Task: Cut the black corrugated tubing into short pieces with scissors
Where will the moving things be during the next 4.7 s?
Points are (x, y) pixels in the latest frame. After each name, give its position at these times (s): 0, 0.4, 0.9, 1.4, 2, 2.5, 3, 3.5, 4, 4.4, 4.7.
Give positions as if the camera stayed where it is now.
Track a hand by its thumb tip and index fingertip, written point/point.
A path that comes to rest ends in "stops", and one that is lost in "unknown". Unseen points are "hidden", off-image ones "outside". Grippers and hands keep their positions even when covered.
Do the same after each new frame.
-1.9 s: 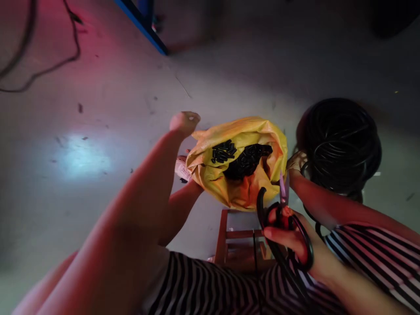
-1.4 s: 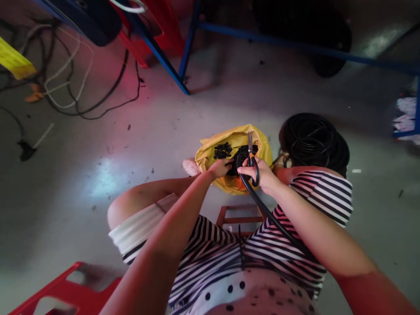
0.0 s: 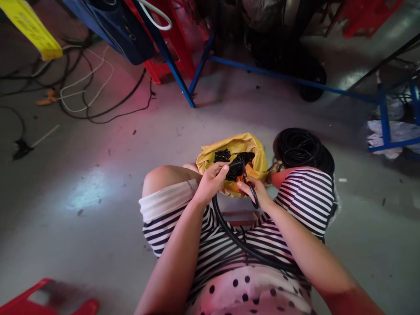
black-handled scissors: (246, 179) (247, 183) (245, 183) (245, 184) (245, 183) (245, 183) (244, 185) stops
long black corrugated tubing: (235, 239) (232, 240) (236, 247) (237, 248) (236, 248) stops
left hand: (231, 166)/(230, 169) (232, 171)/(229, 173) (232, 171)/(233, 172) (233, 172)/(235, 172) (236, 175)/(237, 174) (236, 178)/(239, 179) (233, 178)/(235, 178) (235, 179)/(237, 180) (232, 177)/(233, 179) (231, 175)/(231, 180) (230, 174)/(230, 180)
right hand: (236, 184)/(242, 188) (236, 189)/(245, 190) (235, 190)/(243, 191) (235, 191)/(242, 191) (235, 189)/(242, 191) (234, 189)/(242, 191) (233, 191)/(245, 195) stops

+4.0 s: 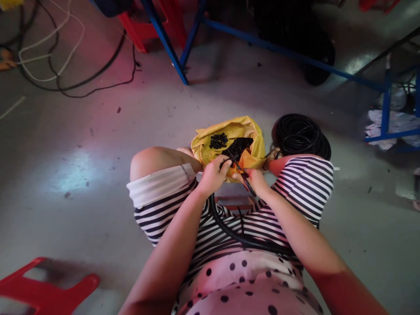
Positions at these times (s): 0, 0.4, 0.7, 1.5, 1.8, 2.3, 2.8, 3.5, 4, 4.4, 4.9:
right hand: (231, 177)/(243, 182) (229, 178)/(244, 182) (230, 177)/(244, 181) (229, 176)/(238, 181) (230, 176)/(236, 180) (231, 180)/(245, 184) (231, 180)/(239, 179) (231, 177)/(241, 178) (230, 179)/(236, 179) (230, 178)/(234, 177) (231, 177)/(237, 180)

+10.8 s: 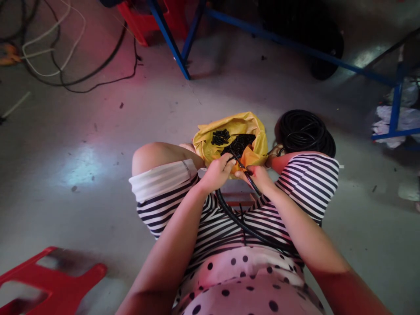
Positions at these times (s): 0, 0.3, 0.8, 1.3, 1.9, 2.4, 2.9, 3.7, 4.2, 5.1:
right hand: (234, 174)/(246, 180) (233, 175)/(245, 178) (234, 173)/(246, 177) (232, 177)/(236, 176) (234, 173)/(244, 177) (234, 174)/(243, 177) (234, 175)/(242, 177) (232, 176)/(240, 176) (232, 178)/(240, 176) (234, 172)/(246, 176)

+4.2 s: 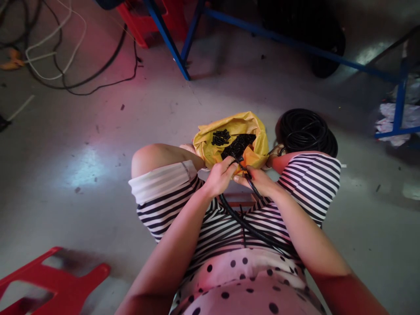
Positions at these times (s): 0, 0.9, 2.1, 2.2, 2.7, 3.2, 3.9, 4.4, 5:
left hand: (236, 164)/(234, 170) (237, 161)/(235, 166) (234, 160)/(231, 163) (234, 160)/(232, 163) (237, 162)/(235, 166) (234, 161)/(233, 164) (234, 161)/(231, 161) (235, 156)/(230, 159) (242, 161)/(233, 169)
right hand: (232, 179)/(240, 177) (234, 173)/(247, 177) (234, 177)/(243, 176) (234, 177)/(243, 177) (234, 178)/(243, 177) (233, 178)/(244, 176) (233, 178)/(241, 177) (235, 176)/(248, 180) (236, 176)/(248, 180)

